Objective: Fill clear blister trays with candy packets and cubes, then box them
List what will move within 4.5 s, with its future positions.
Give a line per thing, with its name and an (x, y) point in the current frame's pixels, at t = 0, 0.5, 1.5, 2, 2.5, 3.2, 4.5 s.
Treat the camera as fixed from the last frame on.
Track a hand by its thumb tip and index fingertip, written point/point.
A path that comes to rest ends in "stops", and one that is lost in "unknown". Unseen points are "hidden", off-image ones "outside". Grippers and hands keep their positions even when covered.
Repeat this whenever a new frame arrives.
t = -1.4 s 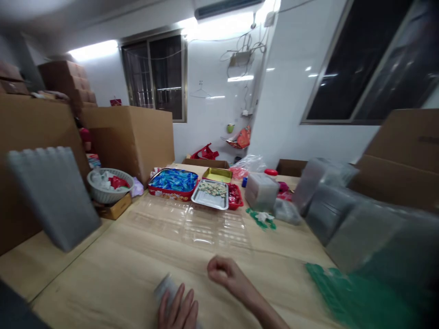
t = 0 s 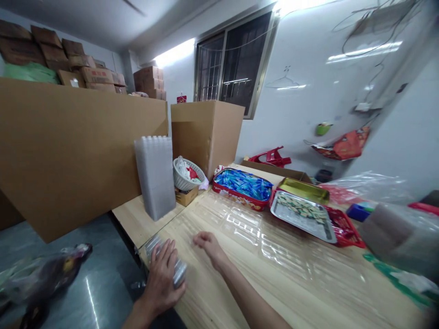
stack of clear blister trays: (166, 260) (169, 267) (215, 303) outside outside outside outside
clear blister tray: hidden hidden hidden hidden (282, 313) (276, 302) (276, 302)
left hand: (179, 274)/(179, 251) (183, 281)/(184, 258) outside/(236, 294) outside outside outside outside
right hand: (194, 239)/(196, 243) (187, 273)/(191, 276) (247, 275)/(250, 282) outside (329, 311)/(332, 327) outside outside

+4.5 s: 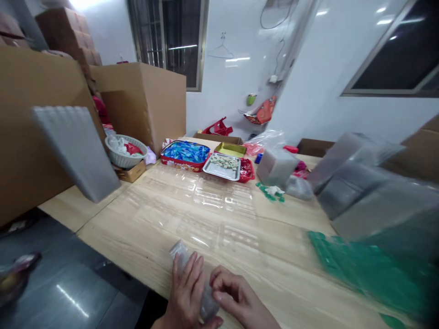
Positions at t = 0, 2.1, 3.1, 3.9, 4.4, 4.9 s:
stack of clear blister trays: (193, 279) hidden hidden (62, 277) (70, 259) (60, 275)
clear blister tray: (161, 218) (161, 218) (161, 218) (161, 218) (155, 207) (156, 206)
right hand: (214, 295)/(216, 302) (103, 249)/(105, 232) (80, 271)/(81, 269) (117, 227)/(116, 227) (150, 230)/(147, 220) (152, 225)/(147, 221)

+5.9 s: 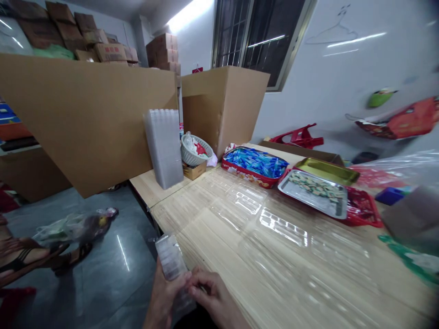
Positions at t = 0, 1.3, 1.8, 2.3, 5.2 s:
stack of clear blister trays: (173, 270) hidden hidden (176, 276) outside
clear blister tray: hidden (213, 253) (216, 240) (209, 250) (209, 250)
right hand: (188, 288)/(186, 297) (208, 269)/(211, 244) (214, 261)/(214, 248) (191, 298)/(194, 311) outside

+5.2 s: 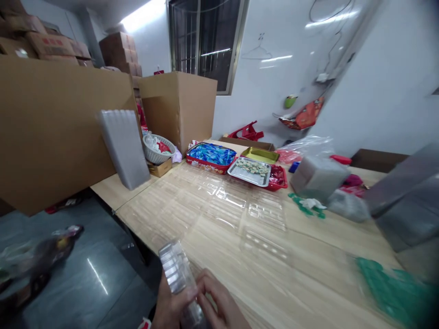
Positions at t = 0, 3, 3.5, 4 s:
stack of clear blister trays: (181, 281) hidden hidden (222, 293)
clear blister tray: hidden (210, 262) (224, 246) (224, 246)
right hand: (198, 291)/(200, 305) (204, 288)/(202, 262) outside/(232, 325) (297, 296)/(296, 316)

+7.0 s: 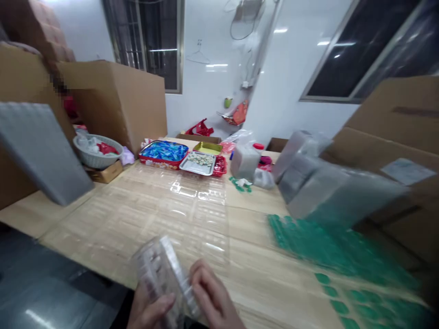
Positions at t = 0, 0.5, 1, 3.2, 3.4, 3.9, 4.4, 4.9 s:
stack of clear blister trays: hidden (143, 309) (162, 316) hidden hidden (245, 157) (246, 146) (246, 147)
clear blister tray: (180, 274) (202, 286) (204, 282) hidden hidden hidden hidden hidden
right hand: (193, 284)/(194, 298) (216, 268)/(223, 278) (213, 267)/(221, 275) unknown

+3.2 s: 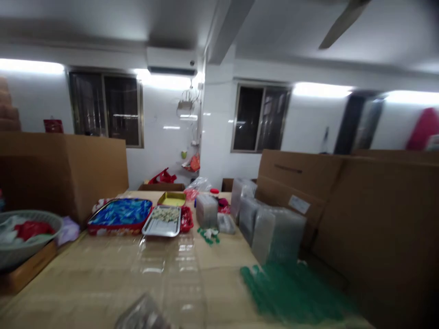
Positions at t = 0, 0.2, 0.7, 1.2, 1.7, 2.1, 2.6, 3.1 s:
stack of clear blister trays: hidden hidden (205, 213) (205, 197) stops

